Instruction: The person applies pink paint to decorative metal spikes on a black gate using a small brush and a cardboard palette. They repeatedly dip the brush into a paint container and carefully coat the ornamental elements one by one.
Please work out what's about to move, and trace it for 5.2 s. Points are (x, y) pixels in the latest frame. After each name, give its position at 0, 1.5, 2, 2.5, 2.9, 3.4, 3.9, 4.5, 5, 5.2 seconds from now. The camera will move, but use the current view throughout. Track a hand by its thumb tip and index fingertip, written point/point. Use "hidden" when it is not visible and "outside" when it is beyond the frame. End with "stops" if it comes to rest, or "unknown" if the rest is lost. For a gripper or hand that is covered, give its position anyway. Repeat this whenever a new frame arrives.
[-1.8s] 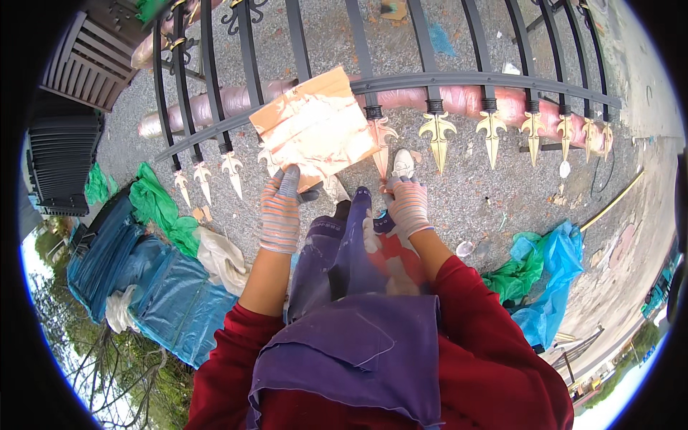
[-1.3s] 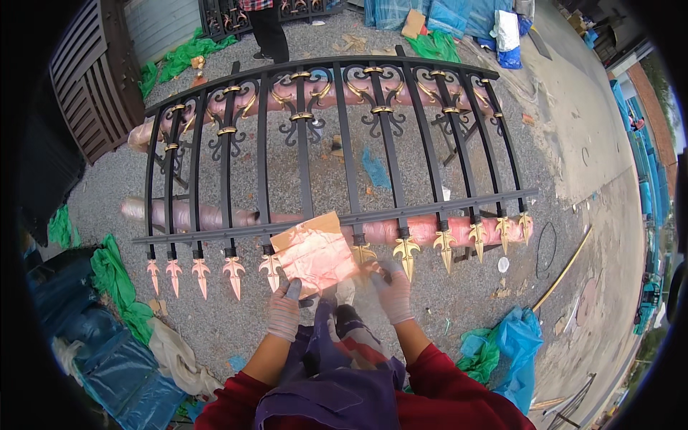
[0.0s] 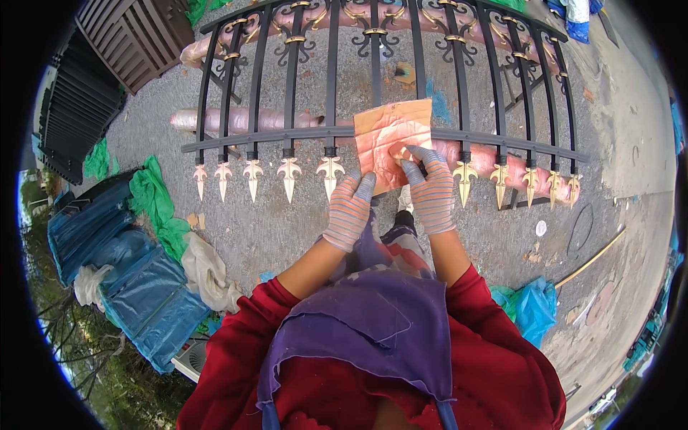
paint-covered cardboard palette: (392, 142) (343, 172) (345, 172) (331, 170) (327, 172) (330, 174) stops
small paint-soaked sponge applicator: (400, 152) (423, 175) (425, 167) (433, 170) (438, 165) (413, 172) (406, 180) (410, 161) stops
left hand: (364, 193)/(361, 188) (320, 209)/(318, 206) (318, 213)/(318, 204) (311, 205)/(310, 203) (306, 212)/(306, 208) (309, 213)/(310, 208) (311, 207)/(311, 205) (309, 209)/(307, 206) (313, 217)/(311, 209) (310, 218)/(305, 211)
right hand: (405, 165)/(411, 152) (422, 180)/(428, 181) (427, 171)/(431, 169) (434, 173)/(439, 171) (436, 169)/(441, 166) (416, 177)/(418, 173) (410, 183)/(412, 180) (413, 167)/(417, 165) stops

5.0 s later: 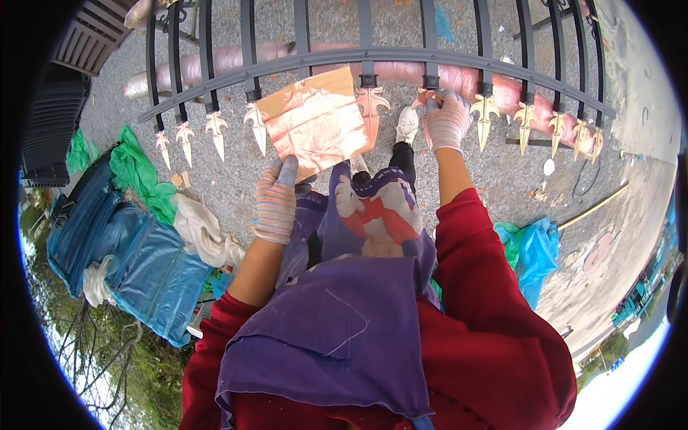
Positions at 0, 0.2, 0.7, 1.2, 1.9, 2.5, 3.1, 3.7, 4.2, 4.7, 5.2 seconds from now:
paint-covered cardboard palette: (313, 123) (312, 123) (322, 124) (328, 119) (332, 116) (414, 125) (467, 111) (403, 90) (388, 90) stops
small paint-soaked sponge applicator: (424, 97) (422, 94) (432, 115) (427, 133) (434, 152) (444, 150) (463, 138) (492, 135) (476, 113) (467, 108) (476, 114)
left hand: (296, 176)/(292, 166) (293, 176)/(286, 167) (293, 174)/(290, 160) (298, 174)/(299, 162) (307, 164)/(303, 154) (373, 170)/(378, 155) (438, 149)/(429, 146) (375, 136)/(377, 128) (369, 130)/(369, 127) (363, 130)/(360, 126) (367, 132)/(363, 128)
right hand: (429, 100)/(436, 100) (425, 100)/(433, 98) (434, 120)/(442, 123) (430, 137)/(437, 139) (437, 157)/(441, 155) (446, 165)/(459, 145) (472, 141)/(474, 130) (486, 144)/(491, 134) (477, 116)/(481, 115) (467, 116)/(470, 111) (473, 117)/(480, 114)

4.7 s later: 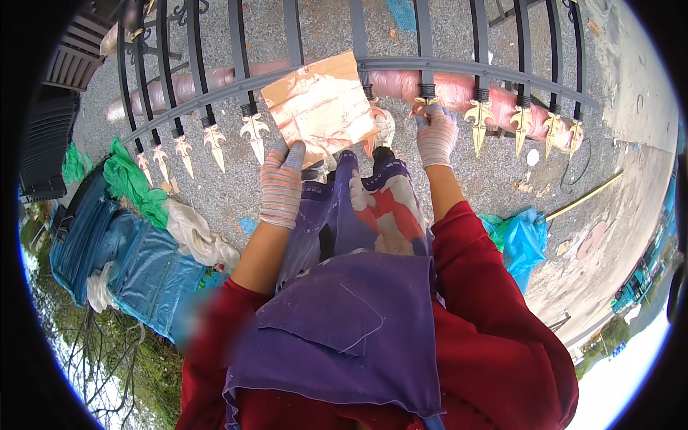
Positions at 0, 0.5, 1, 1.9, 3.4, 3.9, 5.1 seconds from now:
paint-covered cardboard palette: (319, 107) (322, 110) (325, 109) (330, 111) (405, 106) (393, 102) (387, 97)
small paint-soaked sponge applicator: (419, 111) (429, 116) (418, 104) (438, 105) (434, 137) stops
left hand: (297, 150)/(297, 144) (301, 151)/(300, 146) (297, 154)/(299, 145) (304, 155)/(303, 148) (376, 122)/(364, 116) (367, 130)/(354, 125) (362, 117)/(347, 116)
right hand: (419, 119)/(422, 114) (426, 119)/(434, 116) (417, 109)/(425, 107) (438, 108)/(447, 111) (440, 139)/(442, 141) stops

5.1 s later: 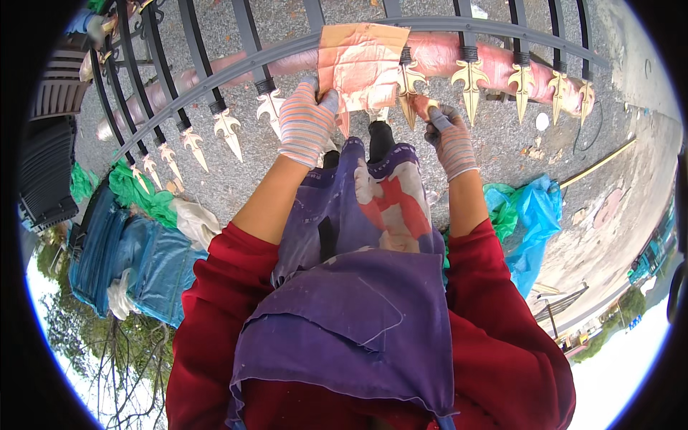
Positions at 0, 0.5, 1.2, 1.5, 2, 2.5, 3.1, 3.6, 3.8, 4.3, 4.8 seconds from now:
paint-covered cardboard palette: (361, 68) (384, 77) (402, 77) (347, 90) (331, 117) (326, 120) (328, 117) (328, 119) (329, 117) (323, 120) (315, 126)
small paint-soaked sponge applicator: (423, 105) (421, 108) (429, 111) (425, 96) (412, 84) (409, 84) (434, 86) (441, 87) (420, 75) (433, 68) (404, 73)
left hand: (335, 94)/(318, 96) (351, 99)/(338, 95) (368, 90)/(355, 83) (322, 118)/(307, 115) (309, 149)/(296, 147) (304, 151)/(293, 151) (306, 152)/(295, 149) (305, 152)/(295, 150) (307, 151)/(297, 149) (304, 152)/(293, 152) (297, 156)/(285, 154)
right hand: (428, 111)/(433, 111) (424, 116)/(432, 111) (434, 122)/(442, 117) (429, 104)/(438, 99) (409, 89)/(417, 88) (407, 95)/(416, 95) (437, 90)/(443, 90) (434, 88)/(441, 86) (423, 81)/(430, 78) (431, 71)/(439, 69) (403, 80)/(412, 78)

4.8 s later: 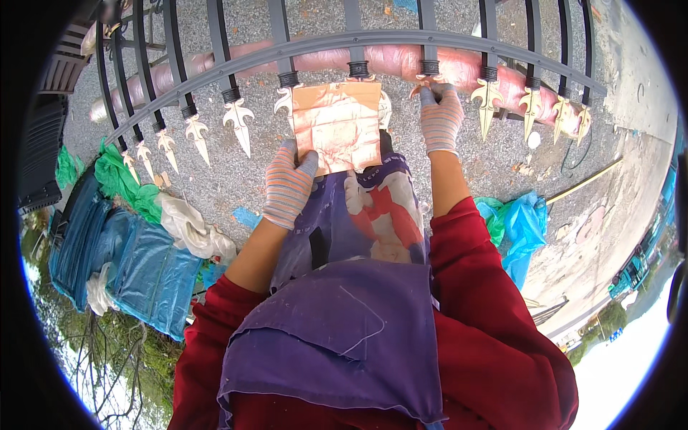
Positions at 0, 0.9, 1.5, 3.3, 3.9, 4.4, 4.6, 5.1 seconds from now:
paint-covered cardboard palette: (337, 127) (340, 126) (345, 117) (380, 119) (391, 111) (421, 101) (412, 100) (428, 97)
small paint-soaked sponge applicator: (426, 85) (432, 82) (451, 106) (474, 92) (473, 95) (487, 93) (492, 99) (469, 98)
left hand: (315, 156)/(303, 154) (319, 157)/(306, 155) (319, 151)/(305, 146) (342, 151)/(343, 144) (367, 141)/(358, 134) (393, 121)/(379, 116) (390, 121)/(375, 117) (409, 122)/(398, 116)
right hand: (424, 91)/(433, 91) (434, 87)/(441, 87) (448, 112)/(455, 109) (475, 97)/(480, 97) (471, 104)/(476, 103) (488, 100)/(494, 98) (491, 105)/(497, 104) (472, 110)/(480, 103)

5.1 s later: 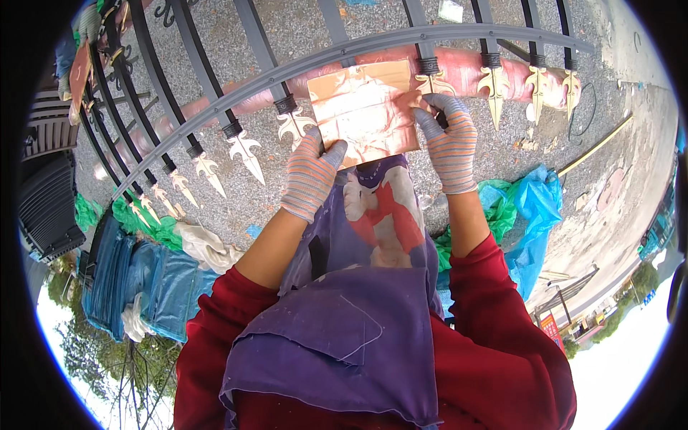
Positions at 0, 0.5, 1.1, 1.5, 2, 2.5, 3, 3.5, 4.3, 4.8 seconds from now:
paint-covered cardboard palette: (363, 113) (379, 117) (378, 119) (355, 122) (354, 124) (348, 131) (348, 133) (343, 135) (354, 131) (355, 129)
small paint-soaked sponge applicator: (411, 101) (392, 102) (380, 119) (433, 87) (444, 78) (437, 80) (424, 81) (438, 86) (438, 77) (435, 124)
left hand: (346, 146)/(337, 141) (358, 146)/(344, 142) (355, 152)/(345, 147) (332, 158)/(323, 149) (330, 161)/(323, 153) (326, 166)/(319, 156) (322, 167)/(315, 160) (323, 168)/(316, 159) (331, 166)/(325, 157) (332, 168)/(331, 156)
right hand: (417, 114)/(426, 104) (399, 115)/(399, 106) (392, 125)/(391, 118) (434, 93)/(436, 87) (450, 79)/(454, 76) (435, 85)/(444, 84) (423, 84)/(431, 85) (430, 85)/(438, 89) (441, 79)/(449, 80) (435, 128)/(444, 130)

